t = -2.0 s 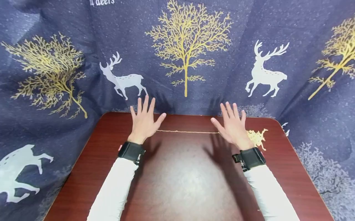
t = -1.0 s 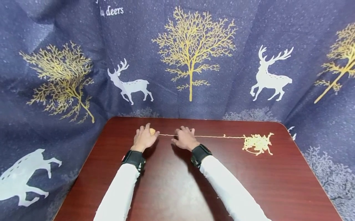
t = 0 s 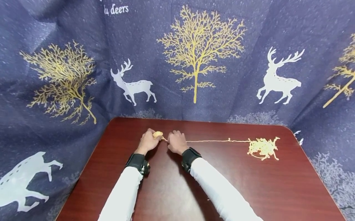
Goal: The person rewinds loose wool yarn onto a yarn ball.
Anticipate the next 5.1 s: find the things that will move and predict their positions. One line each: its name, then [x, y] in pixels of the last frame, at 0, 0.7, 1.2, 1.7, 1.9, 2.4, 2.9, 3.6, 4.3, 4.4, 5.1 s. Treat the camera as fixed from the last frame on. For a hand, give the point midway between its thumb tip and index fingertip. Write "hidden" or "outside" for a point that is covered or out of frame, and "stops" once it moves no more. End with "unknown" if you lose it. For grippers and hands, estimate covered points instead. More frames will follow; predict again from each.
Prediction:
yellow yarn ball: [158, 134] [170, 127] [178, 134] [189, 141] [189, 136] [186, 124] [194, 135] [205, 151] [198, 127] [198, 128] [203, 144]
tangle of loose yellow yarn: [263, 147] [264, 147] [264, 148] [265, 147] [265, 148] [263, 148] [261, 149] [260, 148] [260, 151] [260, 151] [255, 151]
left hand: [157, 135] [169, 126] [178, 131] [187, 138] [187, 135] [184, 126] [193, 135] [202, 152] [195, 128] [195, 128] [203, 144]
right hand: [170, 144] [191, 141] [202, 135] [199, 134] [195, 138] [190, 142] [200, 139] [208, 128] [200, 140] [200, 140] [210, 136]

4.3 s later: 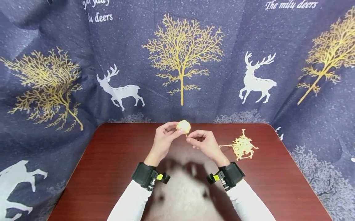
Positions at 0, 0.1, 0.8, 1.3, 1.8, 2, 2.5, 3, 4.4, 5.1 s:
yellow yarn ball: [184, 127] [184, 128] [189, 143] [195, 148] [191, 128] [188, 122] [185, 126] [190, 142] [186, 125] [192, 144]
tangle of loose yellow yarn: [243, 147] [242, 147] [239, 149] [231, 149] [236, 150] [235, 152] [233, 154] [219, 152] [233, 154] [218, 155]
left hand: [181, 128] [181, 129] [189, 144] [193, 149] [187, 129] [184, 123] [183, 126] [189, 143] [184, 125] [191, 145]
right hand: [187, 139] [187, 140] [196, 135] [203, 128] [198, 136] [196, 138] [193, 140] [199, 129] [192, 141] [197, 133]

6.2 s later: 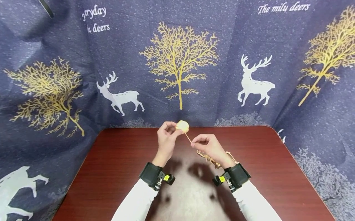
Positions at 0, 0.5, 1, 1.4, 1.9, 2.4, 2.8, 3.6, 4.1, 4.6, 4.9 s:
yellow yarn ball: [183, 126] [180, 132] [190, 152] [193, 157] [187, 136] [182, 129] [187, 144] [192, 147] [183, 128] [187, 139] [193, 149]
left hand: [180, 129] [179, 134] [189, 153] [191, 156] [182, 138] [179, 131] [186, 145] [188, 147] [180, 130] [185, 140] [189, 149]
right hand: [191, 145] [193, 146] [199, 135] [201, 128] [192, 138] [187, 148] [191, 138] [194, 134] [188, 147] [193, 139] [195, 131]

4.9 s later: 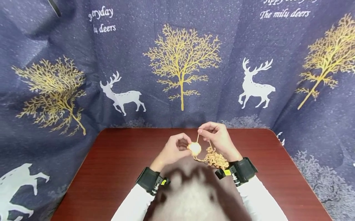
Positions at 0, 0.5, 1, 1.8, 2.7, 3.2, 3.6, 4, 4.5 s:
yellow yarn ball: [195, 149] [190, 138] [181, 129] [190, 155] [182, 126] [186, 143] [191, 151] [185, 135] [181, 132]
tangle of loose yellow yarn: [216, 160] [212, 160] [213, 163] [213, 161] [211, 164] [211, 161] [213, 160] [209, 161] [210, 165]
left hand: [191, 149] [185, 140] [178, 131] [187, 155] [179, 128] [183, 143] [187, 151] [180, 135] [177, 135]
right hand: [198, 131] [194, 137] [188, 145] [197, 129] [187, 144] [191, 135] [195, 130] [189, 139] [187, 143]

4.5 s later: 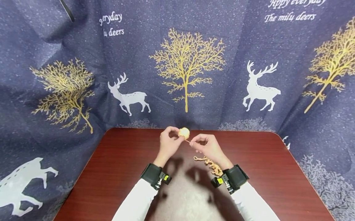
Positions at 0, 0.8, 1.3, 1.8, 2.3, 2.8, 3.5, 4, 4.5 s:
yellow yarn ball: [184, 133] [191, 143] [182, 130] [182, 132] [180, 133] [188, 145] [187, 134] [181, 132] [190, 150]
left hand: [181, 135] [187, 144] [177, 131] [180, 130] [180, 133] [188, 145] [184, 137] [180, 134] [190, 151]
right hand: [190, 144] [192, 136] [187, 141] [188, 142] [187, 144] [190, 139] [190, 140] [190, 145] [196, 137]

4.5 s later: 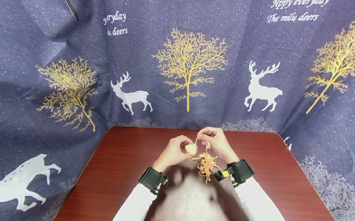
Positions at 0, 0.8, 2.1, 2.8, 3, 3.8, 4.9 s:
yellow yarn ball: [191, 149] [193, 136] [199, 155] [190, 131] [188, 135] [200, 152] [196, 148]
left hand: [191, 150] [191, 138] [197, 157] [188, 133] [187, 137] [198, 153] [194, 149]
right hand: [198, 136] [196, 139] [200, 130] [194, 146] [195, 147] [198, 133] [199, 137]

